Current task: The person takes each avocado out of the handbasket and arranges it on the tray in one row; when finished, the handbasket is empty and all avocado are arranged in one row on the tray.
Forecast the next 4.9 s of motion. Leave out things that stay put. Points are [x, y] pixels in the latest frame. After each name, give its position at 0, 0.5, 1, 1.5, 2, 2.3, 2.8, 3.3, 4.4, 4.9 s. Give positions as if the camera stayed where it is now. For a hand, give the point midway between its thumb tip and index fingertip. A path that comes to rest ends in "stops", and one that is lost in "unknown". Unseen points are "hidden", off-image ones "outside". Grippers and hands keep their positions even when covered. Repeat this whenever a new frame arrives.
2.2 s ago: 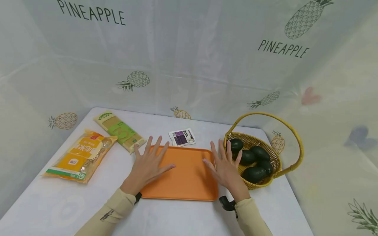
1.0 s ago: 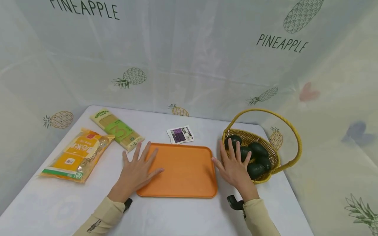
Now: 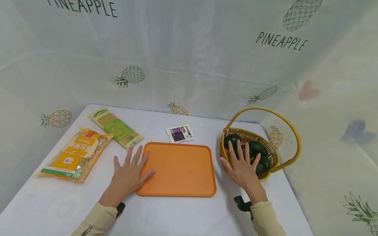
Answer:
left hand: [150, 164] [146, 165] [143, 166] [141, 166] [138, 169] stops

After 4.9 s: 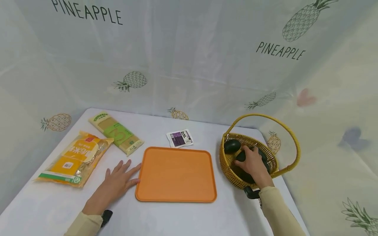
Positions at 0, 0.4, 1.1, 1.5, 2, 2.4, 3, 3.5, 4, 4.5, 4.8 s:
dark green avocado: [242, 157] [243, 157] [241, 156] [241, 156] [239, 156] [236, 155] [230, 154] [221, 156] [214, 161] [209, 168] [208, 169]
right hand: [241, 156] [240, 157] [241, 154] [241, 154] [239, 155] [235, 155] [228, 154] [219, 156] [210, 162] [206, 171] [204, 172]

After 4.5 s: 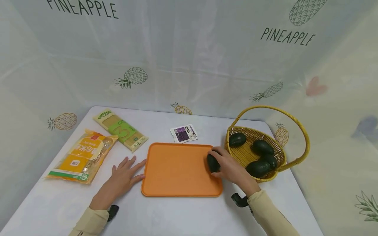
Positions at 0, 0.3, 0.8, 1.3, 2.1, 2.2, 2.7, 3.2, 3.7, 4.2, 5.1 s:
right hand: [211, 165] [209, 167] [208, 167] [207, 167] [221, 162] [228, 160] [244, 161] [251, 165] [259, 167] [257, 168] [252, 168]

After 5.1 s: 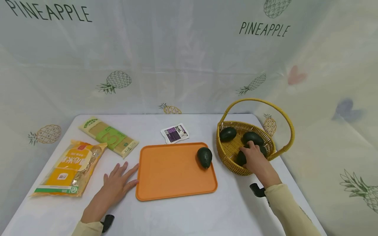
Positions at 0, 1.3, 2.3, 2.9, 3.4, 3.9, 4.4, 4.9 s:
dark green avocado: [243, 157] [241, 149] [229, 145] [216, 147] [204, 149] [197, 152] [192, 156] [192, 160]
right hand: [244, 160] [239, 152] [227, 147] [213, 152] [201, 155] [192, 158] [187, 162] [188, 165]

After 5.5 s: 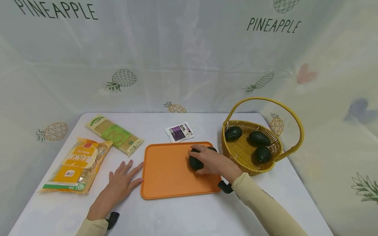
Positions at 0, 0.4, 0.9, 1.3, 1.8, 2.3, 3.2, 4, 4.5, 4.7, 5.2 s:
dark green avocado: [196, 160] [196, 160] [191, 160] [188, 161] [193, 160] stops
right hand: [192, 166] [191, 166] [185, 167] [181, 167] [188, 167] [186, 167] [197, 158] [212, 157] [225, 157] [230, 156] [245, 150]

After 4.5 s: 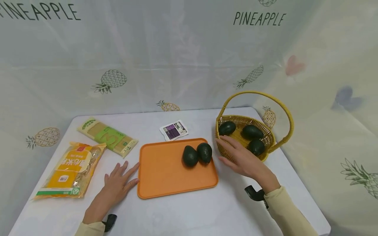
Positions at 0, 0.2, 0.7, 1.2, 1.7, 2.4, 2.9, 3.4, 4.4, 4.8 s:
dark green avocado: [256, 147] [256, 147] [256, 147] [256, 147] [250, 146] [247, 148] [246, 144] [241, 141] [228, 138] [222, 140]
right hand: [219, 151] [223, 150] [238, 144] [246, 144] [251, 147] [245, 149] [243, 145] [239, 141] [230, 139] [223, 140]

